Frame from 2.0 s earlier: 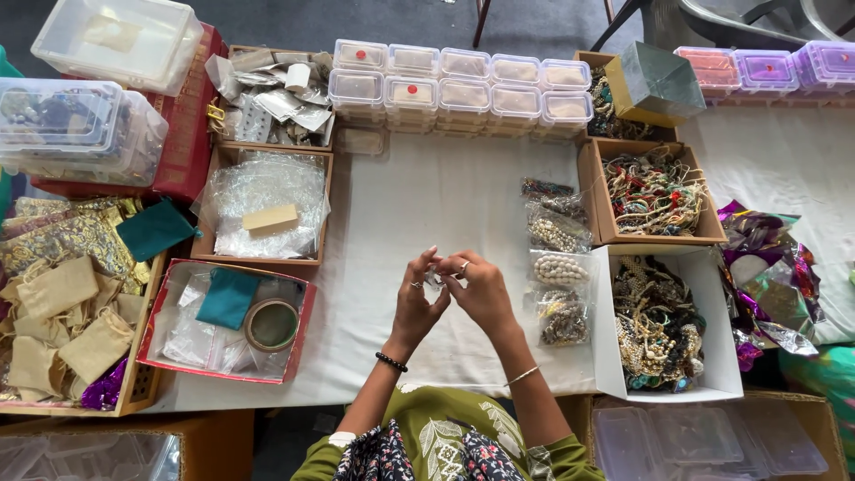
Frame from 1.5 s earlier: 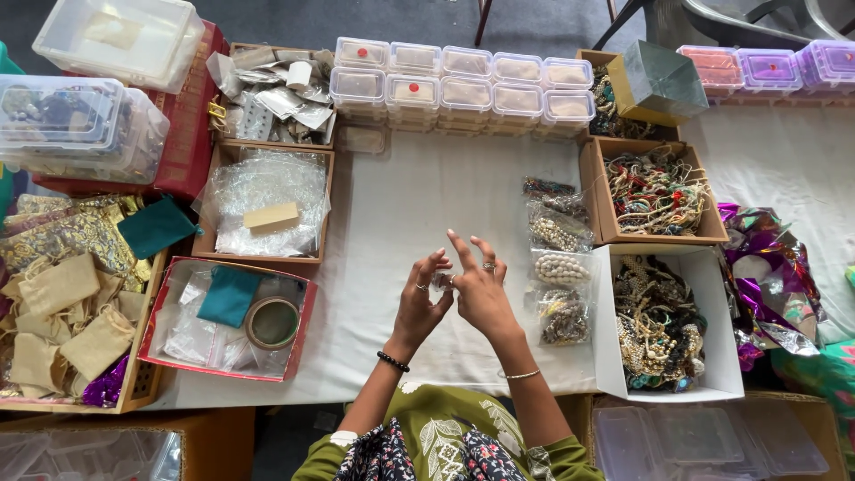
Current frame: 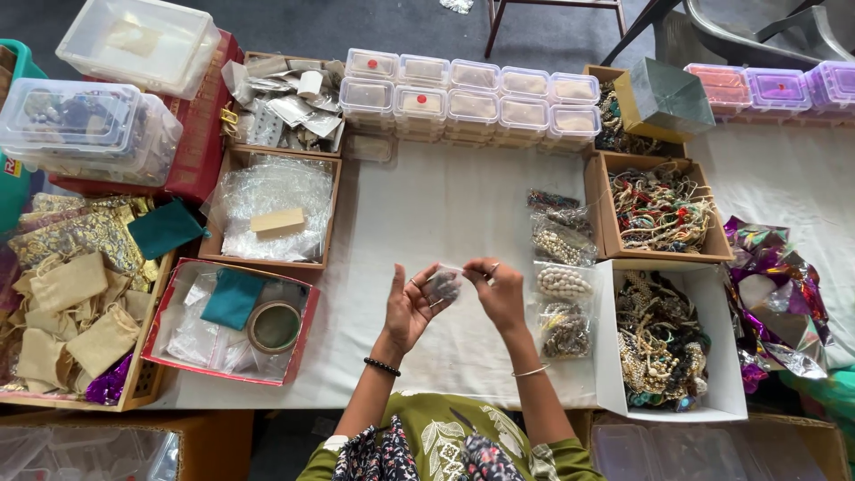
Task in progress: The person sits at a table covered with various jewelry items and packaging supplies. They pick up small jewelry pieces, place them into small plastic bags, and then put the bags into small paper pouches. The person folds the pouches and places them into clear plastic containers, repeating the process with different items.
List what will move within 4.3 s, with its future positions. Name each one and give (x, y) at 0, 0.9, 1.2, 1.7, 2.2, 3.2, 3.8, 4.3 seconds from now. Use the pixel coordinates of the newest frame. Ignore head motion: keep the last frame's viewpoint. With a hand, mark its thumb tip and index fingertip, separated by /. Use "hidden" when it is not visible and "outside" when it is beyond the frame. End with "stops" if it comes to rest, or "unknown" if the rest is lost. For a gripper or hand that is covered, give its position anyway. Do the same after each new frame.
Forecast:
small clear zip bag with dark jewelry: (444, 285) (450, 282) (444, 284) (448, 280) (447, 279) (476, 266) (476, 270) (466, 281)
beige drawstring pouch: (103, 341) (103, 341) (103, 341) (103, 341) (103, 341) (103, 341) (99, 341) (215, 259)
left hand: (402, 265)/(444, 263) (450, 289)/(451, 281) (448, 288)/(445, 276) (433, 273)/(436, 270) (442, 285)/(439, 267) (228, 278)/(195, 280) (175, 305)/(130, 308) (265, 270)/(261, 267)
right hand: (474, 271)/(476, 266) (454, 275)/(458, 269) (465, 273)/(456, 274) (463, 272)/(465, 265) (455, 286)/(457, 266) (488, 271)/(487, 269) (487, 274)/(488, 274) (480, 285)/(478, 283)

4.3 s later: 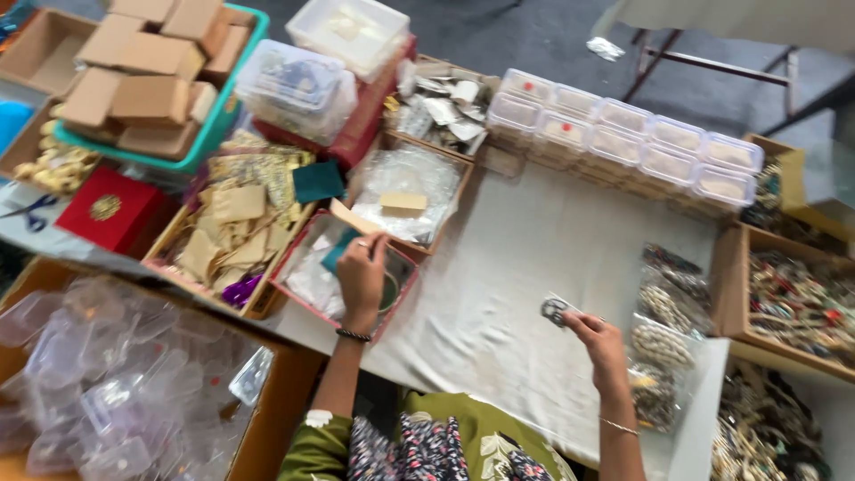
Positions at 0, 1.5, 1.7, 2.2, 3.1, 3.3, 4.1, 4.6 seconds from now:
beige drawstring pouch: (353, 218) (546, 299) (548, 304) (544, 304) (526, 297) (536, 298) (523, 304) (524, 303)
left hand: (384, 240)/(380, 237) (536, 313)/(536, 307) (544, 324)/(541, 317) (555, 333)/(556, 326) (522, 301)/(527, 302) (529, 298)/(532, 304) (504, 320)/(508, 314) (508, 318)/(511, 314)
right hand: (570, 318)/(567, 316) (563, 325)/(559, 328) (559, 320)/(557, 324) (549, 321)/(542, 318) (537, 328)/(546, 318) (546, 326)/(576, 296) (525, 320)/(519, 303) (513, 334)/(516, 322)

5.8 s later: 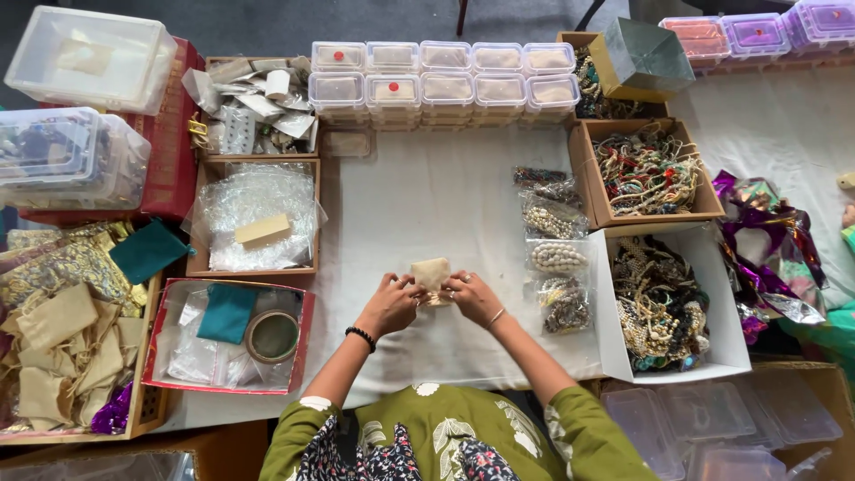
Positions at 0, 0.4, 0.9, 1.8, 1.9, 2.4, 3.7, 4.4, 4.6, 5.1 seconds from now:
beige drawstring pouch: (430, 278) (431, 274) (430, 270) (430, 265) (439, 270) (448, 258) (443, 277) (454, 278) (429, 287) (417, 294)
small clear plastic lidded container: hidden hidden hidden hidden hidden hidden (167, 469) (398, 281) (416, 278) (417, 285)
left hand: (412, 306)/(426, 298) (419, 290)/(420, 287) (418, 267)/(412, 271) (388, 297)/(399, 295) (376, 331)/(386, 331) outside (181, 468)/(164, 475) (388, 316)/(397, 309) (404, 313)/(413, 305) (410, 324)/(417, 302)
right hand: (452, 296)/(440, 295) (446, 283)/(445, 279) (440, 262)/(449, 264) (442, 264)/(440, 257) (451, 266)/(449, 262) (457, 258)/(455, 257) (454, 277)/(455, 271) (466, 275)/(464, 265) (440, 277)/(442, 270) (427, 289)/(435, 255)

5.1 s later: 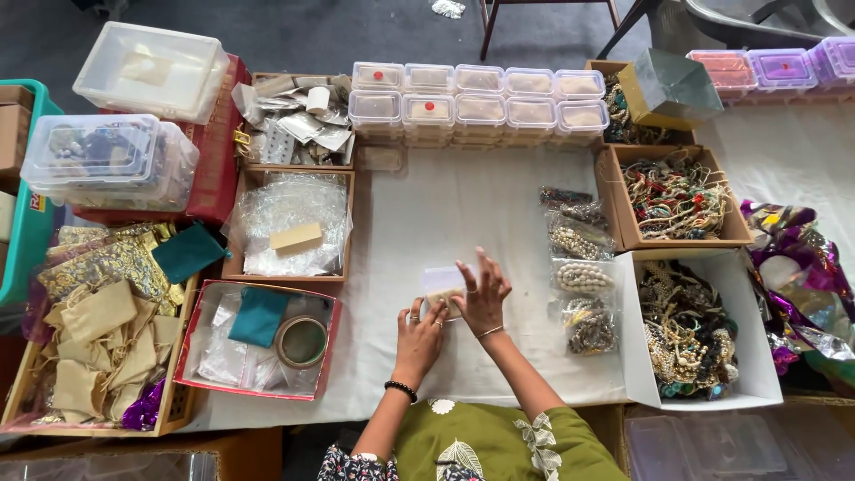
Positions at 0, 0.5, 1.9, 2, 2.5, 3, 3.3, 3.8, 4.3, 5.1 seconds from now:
small clear plastic lidded container: (446, 290) (450, 298) (393, 155) (388, 152) (378, 147) stops
left hand: (436, 330)/(444, 307) (440, 330)/(437, 309) (420, 318)/(413, 297) (420, 318)/(413, 296) (422, 319)/(415, 300) (414, 315)/(409, 298) (417, 312)/(413, 296) (418, 310)/(413, 294) (412, 319)/(411, 302) (417, 317)/(412, 294)
right hand: (455, 296)/(465, 262) (465, 327)/(462, 309) (409, 170)/(405, 166) (403, 167)/(397, 162) (398, 181)/(396, 163) (466, 291)/(464, 272) (613, 258)/(611, 254) (694, 224)/(695, 218) (618, 185)/(621, 160) (624, 173)/(614, 167)

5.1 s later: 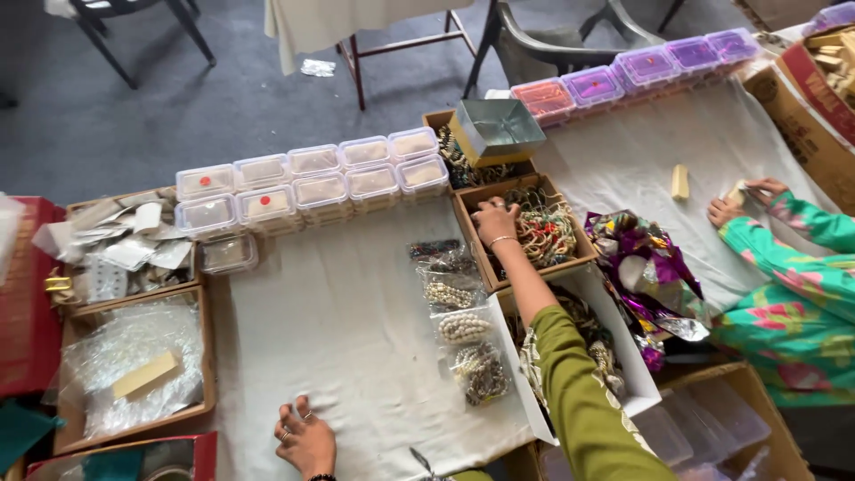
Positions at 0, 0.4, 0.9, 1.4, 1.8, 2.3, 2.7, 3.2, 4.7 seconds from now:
white bead strand: hidden (458, 230) (383, 314) (347, 388) (305, 369) (325, 398) (322, 382) (310, 391) (270, 423)
left hand: (314, 422)/(303, 399) (335, 357)/(333, 344) (353, 343)/(370, 341) (318, 366)/(352, 367) (253, 373)/(286, 349) (307, 376)/(329, 390) (310, 368)/(329, 377) (295, 385)/(311, 383) (206, 473)/(210, 456)
right hand: (482, 220)/(473, 216) (475, 216)/(473, 217) (410, 302)/(410, 298) (349, 358)/(346, 344) (333, 375)/(328, 322) (339, 365)/(330, 350) (328, 394)/(325, 355) (314, 392)/(321, 385) (278, 416)/(270, 426)

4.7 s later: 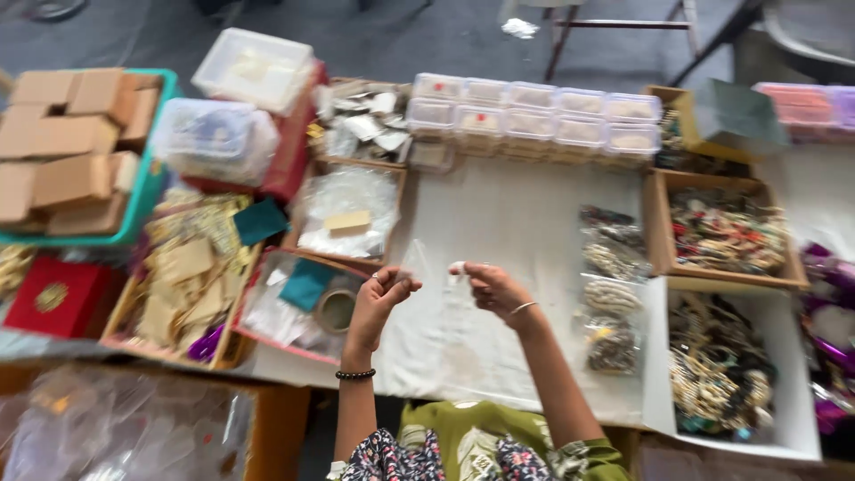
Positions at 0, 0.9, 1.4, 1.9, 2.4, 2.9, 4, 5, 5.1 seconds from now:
white bead strand: (458, 269) (559, 262) (531, 268) (526, 273) (524, 269) (524, 268) (539, 272) stops
small empty clear zip bag: (415, 259) (536, 257) (523, 263) (517, 268) (515, 265) (517, 266) (522, 276) stops
left hand: (404, 280)/(406, 273) (527, 251)/(525, 244) (526, 265)/(522, 264) (523, 268)/(519, 270) (515, 268)/(517, 267) (518, 268)/(517, 267) (516, 273)/(510, 258) (540, 308)/(536, 256) (540, 308)/(535, 257)
right hand: (468, 264)/(456, 272) (548, 265)/(549, 269) (524, 274)/(527, 274) (519, 280)/(526, 278) (520, 277)/(524, 274) (516, 281)/(524, 272) (537, 278)/(536, 277) stops

